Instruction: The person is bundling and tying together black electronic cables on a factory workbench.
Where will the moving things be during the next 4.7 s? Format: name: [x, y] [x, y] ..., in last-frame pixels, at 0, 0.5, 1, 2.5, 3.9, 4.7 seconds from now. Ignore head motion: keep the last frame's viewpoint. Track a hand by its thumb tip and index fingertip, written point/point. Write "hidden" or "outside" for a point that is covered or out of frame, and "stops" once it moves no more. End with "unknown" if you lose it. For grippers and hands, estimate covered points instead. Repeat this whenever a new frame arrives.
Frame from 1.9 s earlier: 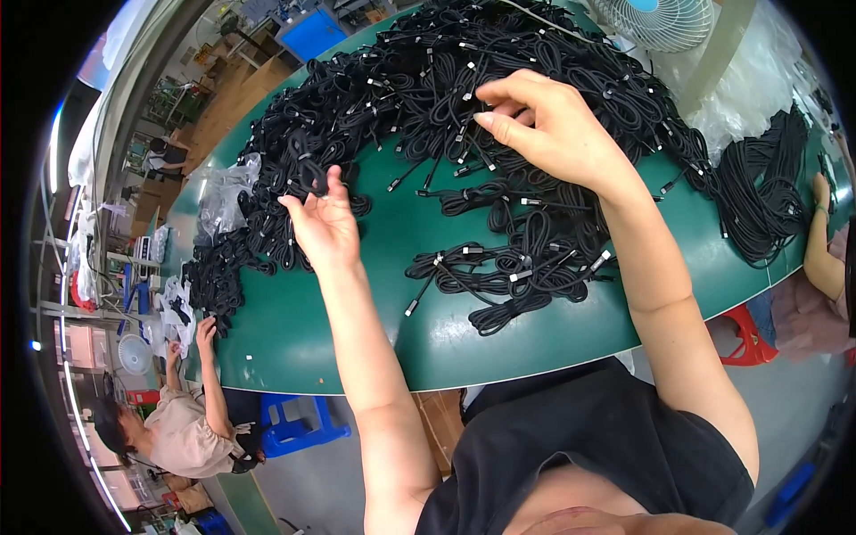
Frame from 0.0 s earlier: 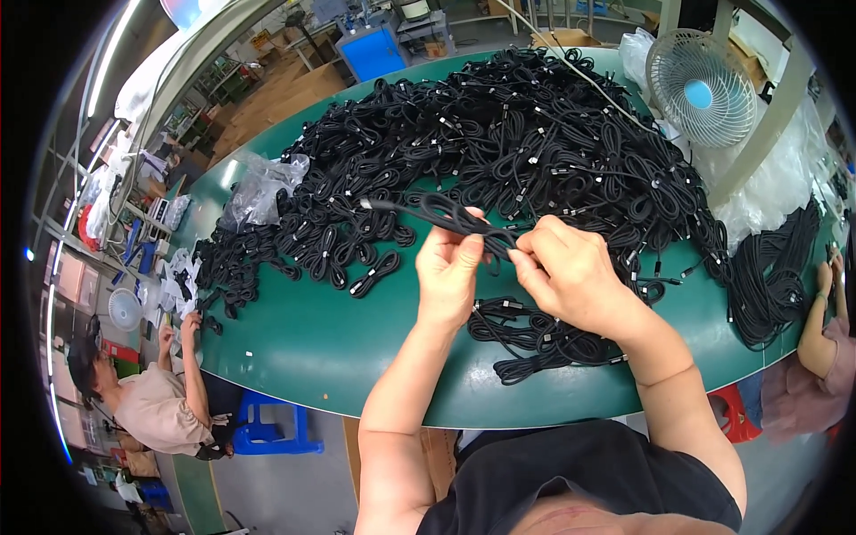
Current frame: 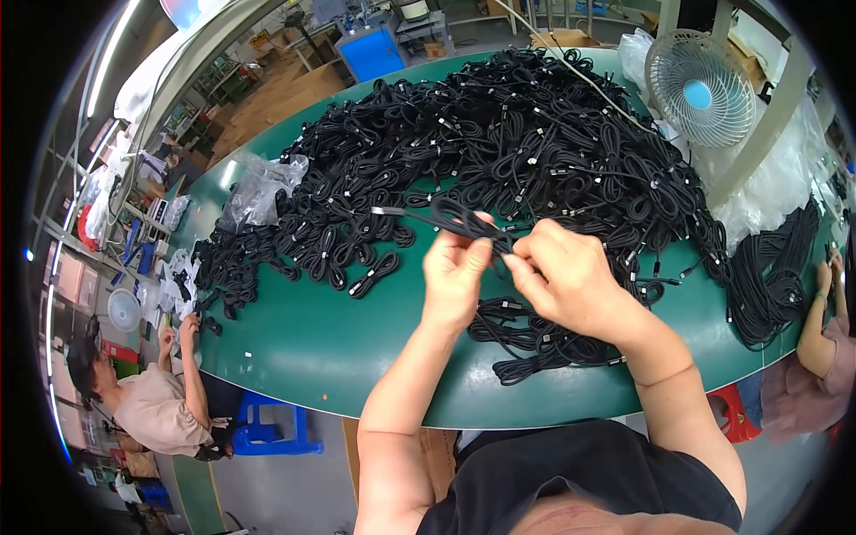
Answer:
coiled black cable with strap: [479, 230] [481, 236] [473, 228] [501, 261] [564, 334] [540, 261]
left hand: [485, 240]/[483, 217] [479, 243]/[485, 227] [469, 239]/[474, 223] [489, 254]/[514, 242] [558, 343]/[566, 327] [491, 239]/[509, 233]
right hand: [514, 265]/[527, 258] [531, 256]/[542, 251] [522, 259]/[531, 254] [540, 228]/[541, 213] [574, 292]/[563, 265] [575, 233]/[561, 260]

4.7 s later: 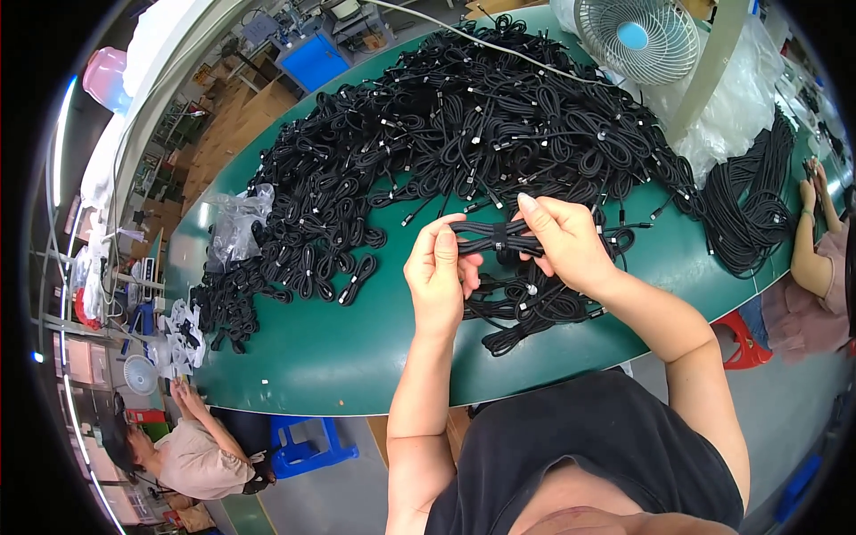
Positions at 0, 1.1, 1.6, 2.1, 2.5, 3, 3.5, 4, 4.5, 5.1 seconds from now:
coiled black cable with strap: [499, 237] [493, 252] [505, 237] [527, 246] [532, 242] [490, 238] [507, 246] [490, 246] [482, 240] [481, 233]
left hand: [444, 229]/[463, 217] [472, 225]/[484, 230] [466, 235]/[497, 242] [504, 258]/[534, 267] [503, 256]/[542, 261] [489, 264]/[507, 267] [511, 282]/[504, 258] [491, 276]/[509, 284] [485, 262]/[497, 268] [497, 257]/[476, 234]
right hand: [522, 205]/[518, 232] [503, 281]/[503, 257] [509, 212]/[515, 208] [518, 179]/[503, 193] [524, 147]/[502, 178] [510, 213]/[515, 202] [521, 269]/[516, 264] [523, 256]/[517, 254] [522, 252]/[514, 249] [505, 264]/[497, 261]

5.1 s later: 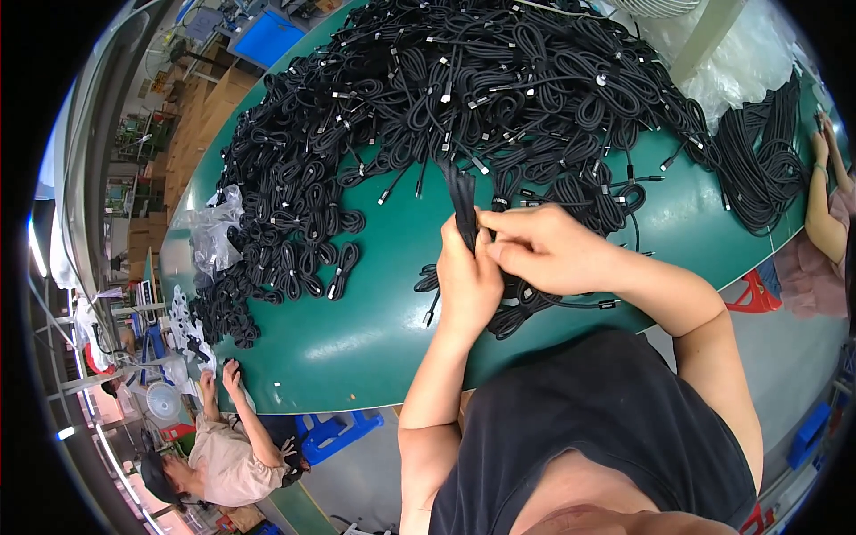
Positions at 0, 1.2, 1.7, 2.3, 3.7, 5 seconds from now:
coiled black cable with strap: [465, 221] [333, 208] [337, 188] stops
coiled black cable with strap: [427, 278] [427, 278] [410, 265] [469, 281] [482, 264] [479, 243]
left hand: [489, 235]/[461, 210] [369, 249]/[357, 226] [419, 275]/[415, 265] [450, 271]/[491, 261] [494, 279]/[487, 255] [437, 257]/[429, 217]
right hand: [499, 251]/[490, 244] [519, 222]/[505, 198] [512, 251]/[497, 220] [535, 248]/[518, 236] [523, 281]/[517, 268] [528, 267]/[522, 227]

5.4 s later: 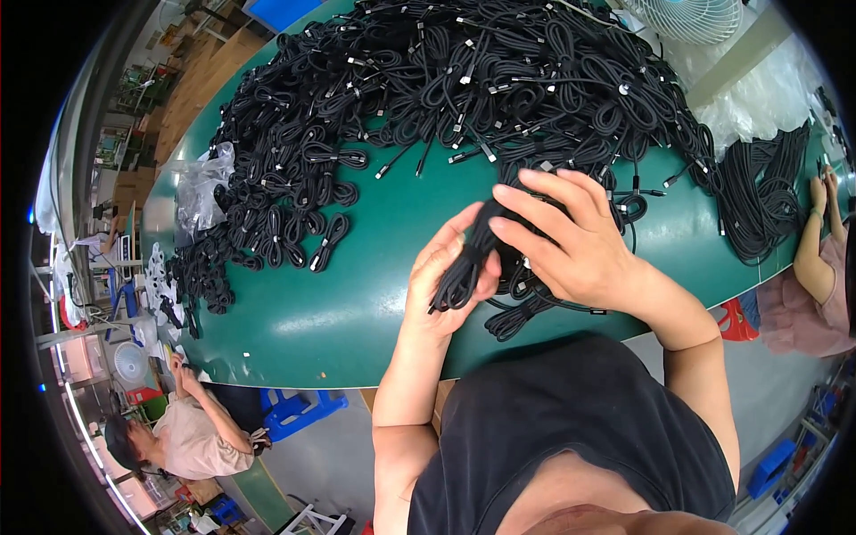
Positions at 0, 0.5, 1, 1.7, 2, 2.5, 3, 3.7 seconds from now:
coiled black cable with strap: [475, 250] [468, 231] [468, 228] [500, 193] [507, 199] [493, 212] [490, 210] [508, 197]
left hand: [443, 233]/[477, 206] [464, 238]/[469, 215] [470, 240]/[478, 220] [459, 199]/[431, 158] [476, 207]/[462, 177] [462, 211]/[449, 180] [453, 212]/[435, 179] [481, 218]/[479, 196]
right hand: [535, 250]/[512, 222] [530, 248]/[529, 235] [523, 248]/[524, 235] [536, 208]/[535, 167] [534, 195]/[545, 145] [517, 232]/[523, 194] [519, 224]/[524, 188] [548, 190]/[526, 150]

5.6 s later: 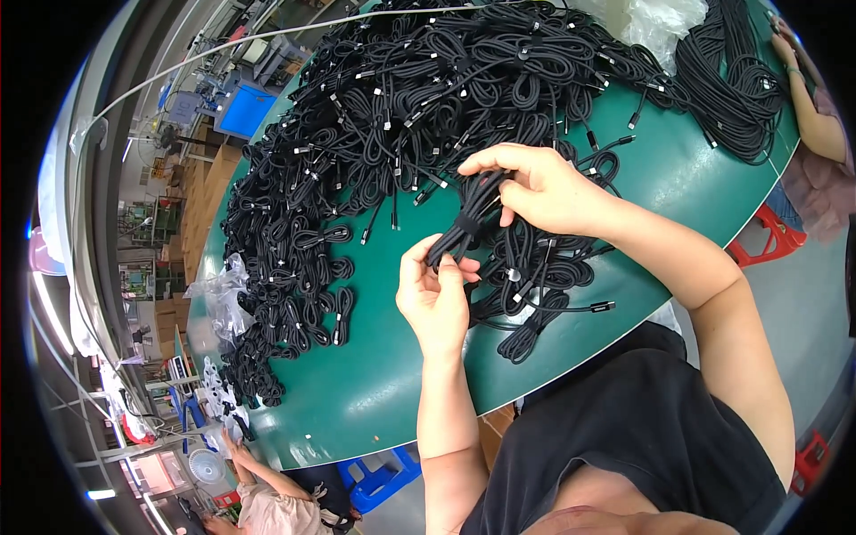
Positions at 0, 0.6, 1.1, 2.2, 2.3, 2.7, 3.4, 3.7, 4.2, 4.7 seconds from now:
coiled black cable with strap: [471, 221] [456, 223] [453, 238] [471, 267] [468, 253] [473, 272] [441, 243] [405, 191] [459, 210] [485, 223]
left hand: [449, 254]/[444, 234] [424, 252]/[424, 228] [402, 251]/[419, 222] [409, 244]/[453, 259] [374, 252]/[438, 246] [385, 242]/[444, 262] [374, 210]/[417, 225] [331, 237]/[356, 180] [448, 224]/[480, 197] [456, 220]/[496, 217]
right hand: [504, 194]/[466, 176] [495, 206]/[461, 197] [476, 213]/[458, 208] [488, 264]/[482, 231] [487, 238]/[484, 215] [470, 247]/[479, 254] [449, 235]/[448, 223] [443, 185]/[417, 174] [465, 136]/[416, 121] [453, 174]/[458, 162]

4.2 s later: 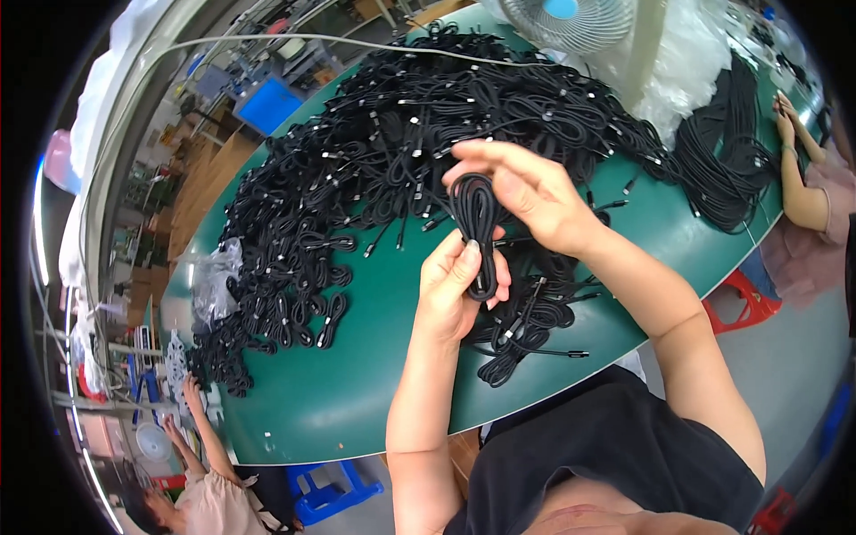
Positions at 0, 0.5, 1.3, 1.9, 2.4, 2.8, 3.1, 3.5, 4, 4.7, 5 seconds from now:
coiled black cable with strap: [479, 235] [495, 251] [488, 243] [463, 239] [513, 255] [526, 258] [538, 257] [528, 256] [521, 247] [467, 227] [457, 225]
left hand: [466, 245]/[494, 230] [472, 245]/[503, 249] [471, 239]/[492, 238] [447, 234]/[473, 217] [492, 243]/[525, 259] [505, 257]/[545, 262] [529, 261]/[555, 268] [531, 265]/[545, 274] [535, 263]/[518, 256] [481, 244]/[453, 230] [488, 247]/[482, 232]
right hand: [501, 175]/[459, 155] [480, 205]/[485, 196] [489, 217]/[468, 198] [477, 212]/[479, 216] [484, 196]/[457, 175] [503, 161]/[482, 157] [507, 164]/[476, 177] [501, 167]/[471, 178] [495, 168]/[479, 164] [472, 239]/[480, 234] [479, 234]/[474, 236]

